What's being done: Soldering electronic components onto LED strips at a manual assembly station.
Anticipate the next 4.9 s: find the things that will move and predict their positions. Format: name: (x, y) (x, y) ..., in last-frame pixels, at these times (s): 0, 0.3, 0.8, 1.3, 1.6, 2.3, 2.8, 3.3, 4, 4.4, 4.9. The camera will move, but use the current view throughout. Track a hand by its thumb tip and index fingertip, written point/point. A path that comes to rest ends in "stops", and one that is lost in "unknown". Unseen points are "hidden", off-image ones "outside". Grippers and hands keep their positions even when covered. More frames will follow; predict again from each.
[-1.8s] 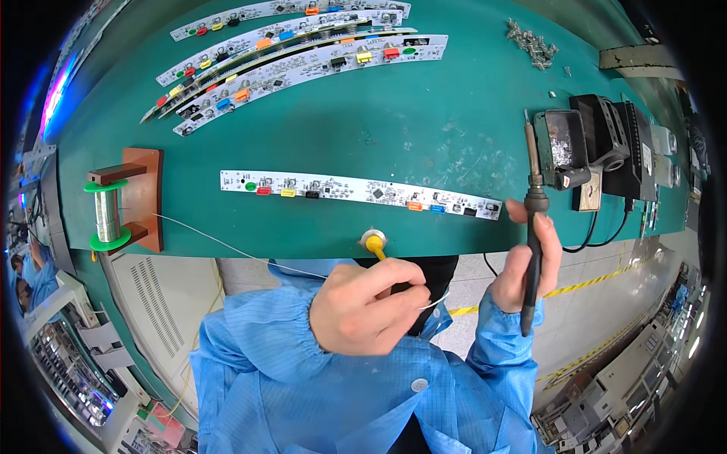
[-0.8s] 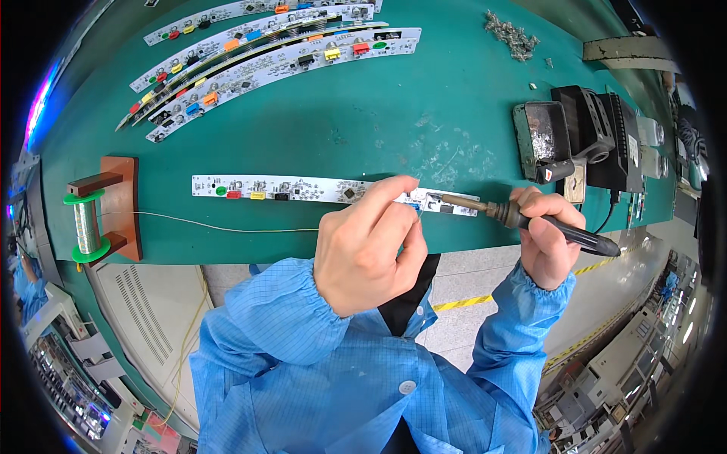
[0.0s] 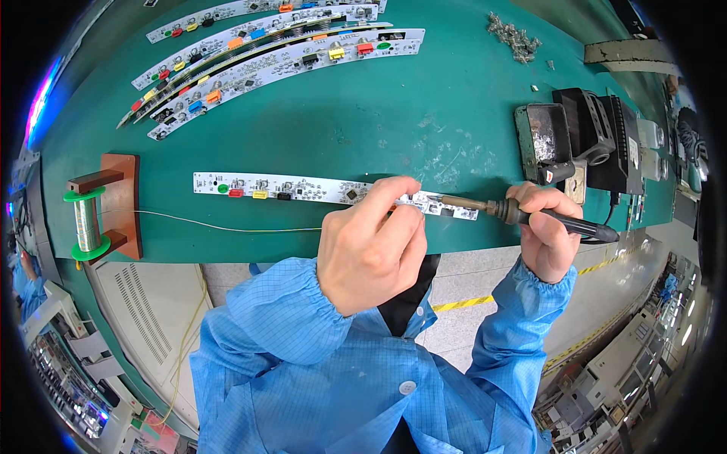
soldering iron: (517, 213) (519, 211) (539, 213) (551, 212) (508, 204) (558, 224) (495, 205) (528, 226) (538, 205) (539, 198) (550, 208)
white LED circuit strip: (337, 191) (339, 190) (348, 196) (356, 193) (353, 193) (331, 190) (323, 198) (361, 210) (335, 207) (331, 206) (324, 207)
solder wire: (261, 230) (262, 229) (242, 235) (255, 252) stops
left hand: (411, 220)/(411, 221) (409, 221)/(412, 221) (404, 223)/(409, 222) (323, 240)/(328, 232) (220, 200)/(221, 169) (213, 199)/(208, 164) (211, 202)/(201, 189) (196, 221)/(194, 191) (208, 232)/(202, 202) (207, 230)/(202, 201) (166, 196)/(181, 188)
right hand: (538, 225)/(526, 207) (539, 220)/(527, 204) (524, 231)/(541, 204) (531, 230)/(551, 206) (473, 223)/(507, 192) (539, 240)/(557, 216) (473, 213)/(489, 197) (480, 228)/(524, 234) (503, 222)/(540, 201) (508, 217)/(540, 196) (521, 228)/(554, 204)

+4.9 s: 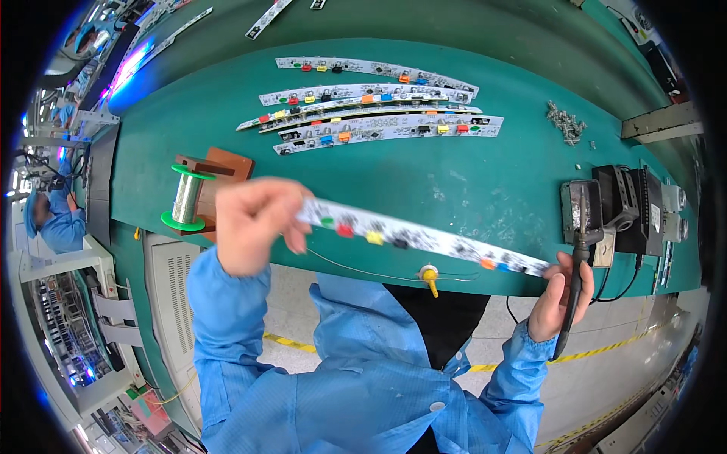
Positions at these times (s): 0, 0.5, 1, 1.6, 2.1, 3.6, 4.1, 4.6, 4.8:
soldering iron: (579, 263) (578, 266) (577, 266) (575, 282) (530, 263) (522, 266) (593, 275) stops
white LED circuit strip: (426, 238) (360, 31) stops
white LED circuit strip: (390, 129) (390, 124) (390, 139) (387, 191) (422, 230) (420, 249) (451, 250) stops
solder wire: (341, 266) (341, 266) (341, 266) (341, 266) (341, 266) (347, 284) (473, 277) stops
left hand: (294, 201)/(306, 199) (348, 135)/(351, 128) (356, 145)/(359, 138) (404, 207)/(412, 187) (443, 302)/(447, 284) (436, 320)/(443, 317) (482, 293)/(501, 283) (556, 181)/(567, 180) (558, 186)/(560, 182)
right hand: (556, 279)/(583, 261) (556, 280)/(581, 261) (555, 276)/(579, 259) (552, 307)/(576, 284) (503, 274)/(525, 263) (498, 271)/(515, 267) (561, 277)/(592, 274) (566, 288)/(595, 284) (565, 283)/(598, 280)

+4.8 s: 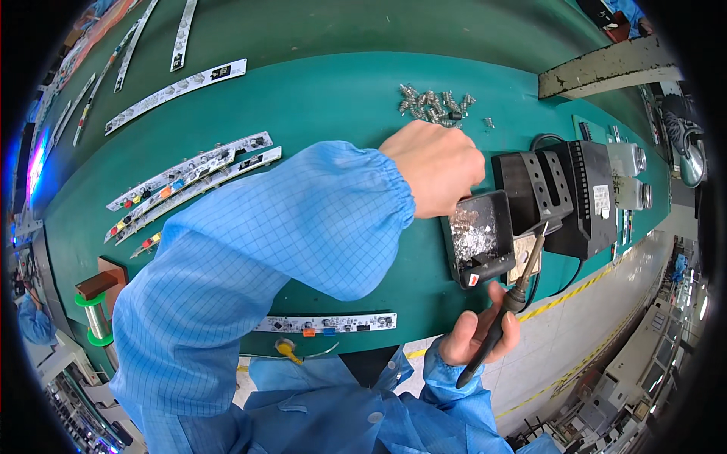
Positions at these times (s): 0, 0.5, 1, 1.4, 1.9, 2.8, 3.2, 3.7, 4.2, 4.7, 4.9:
soldering iron: (512, 303) (507, 306) (509, 298) (511, 299) (413, 305) (405, 326) stops
white LED circuit strip: (295, 325) (295, 325) (295, 325) (295, 325) (291, 322) (317, 328) (326, 328) (351, 324) stops
left hand: (445, 195)/(447, 189) (471, 131)/(478, 124) (458, 102)/(465, 104) (474, 105)/(480, 94) (270, 300)/(293, 301) (314, 329)/(331, 327) (316, 322)/(329, 313) (329, 326)/(338, 330) stops
right hand: (466, 319)/(512, 313) (457, 324)/(504, 318) (463, 311)/(508, 304) (467, 310)/(513, 302) (392, 316)/(397, 313) (368, 343)/(375, 347) stops

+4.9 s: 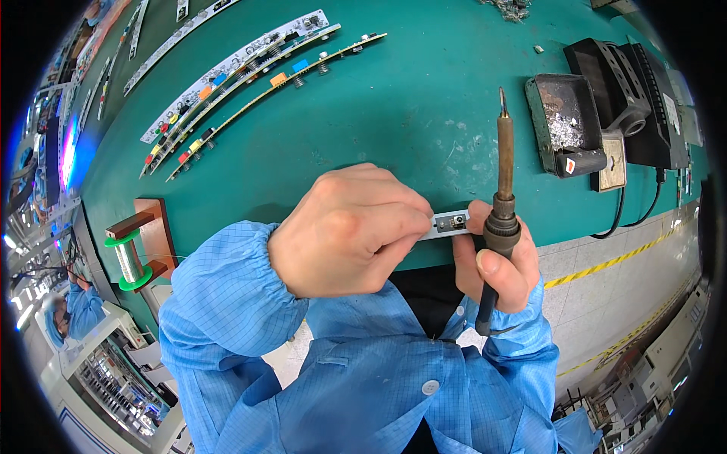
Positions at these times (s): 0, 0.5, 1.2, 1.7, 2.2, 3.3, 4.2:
soldering iron: (501, 221) (499, 219) (495, 218) (493, 216) (490, 216) (487, 216) (500, 201)
left hand: (407, 229)/(422, 229) (407, 243)/(416, 231) (410, 238)/(418, 229) (405, 237)/(417, 228) (408, 235)/(421, 225) (405, 236)/(417, 229) (404, 229)/(414, 216)
right hand: (453, 256)/(468, 250) (452, 254)/(464, 243) (450, 251)/(462, 239) (449, 248)/(461, 237) (451, 251)/(459, 237) (450, 251)/(460, 237) (461, 218)/(483, 203)

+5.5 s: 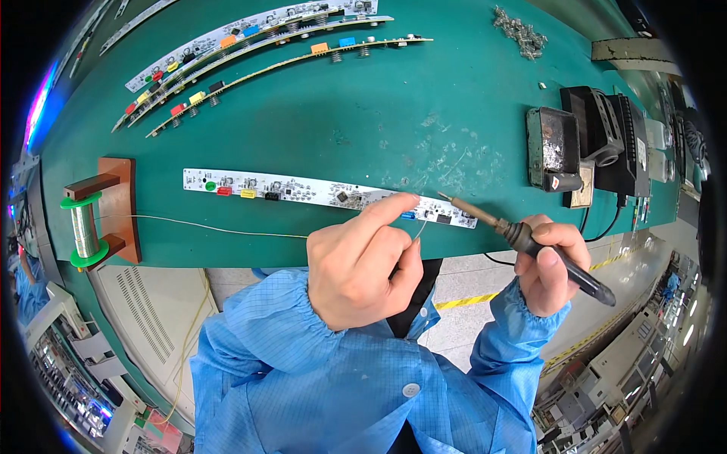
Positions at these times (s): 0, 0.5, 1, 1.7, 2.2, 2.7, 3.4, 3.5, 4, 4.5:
soldering iron: (525, 238) (513, 235) (513, 231) (573, 243) (492, 195) (499, 237) (438, 279) stops
white LED circuit strip: (333, 194) (334, 194) (332, 195) (335, 193) (337, 192) (391, 184) stops
solder wire: (256, 234) (259, 233) (257, 235) (253, 236) (250, 237) (200, 212) (196, 207) stops
right hand: (549, 256)/(537, 231) (534, 244)/(519, 227) (538, 238)/(520, 221) (570, 278)/(581, 244) (452, 221)/(482, 193) (474, 270)/(505, 242) (434, 291)/(433, 281) stops

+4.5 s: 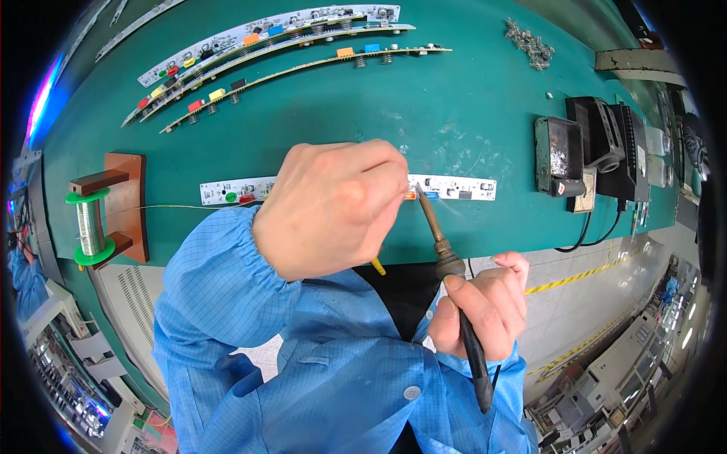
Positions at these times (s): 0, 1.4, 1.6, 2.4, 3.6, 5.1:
soldering iron: (453, 278) (425, 281) (425, 281) (565, 246) (517, 214) (542, 198)
white LED circuit strip: (411, 187) (411, 187) (411, 187) (411, 187) (344, 200) (367, 203)
solder wire: (210, 207) (191, 225) (190, 225) (238, 256) (275, 242) (275, 242)
left hand: (395, 195)/(391, 192) (367, 201)/(368, 196) (367, 200)/(368, 196) (382, 271)/(395, 258) (214, 205)/(209, 196) (209, 215)/(216, 198)
right hand: (449, 289)/(450, 281) (422, 295)/(423, 278) (424, 295)/(424, 279) (544, 274)/(569, 243) (496, 215)/(515, 206) (524, 220)/(548, 196)

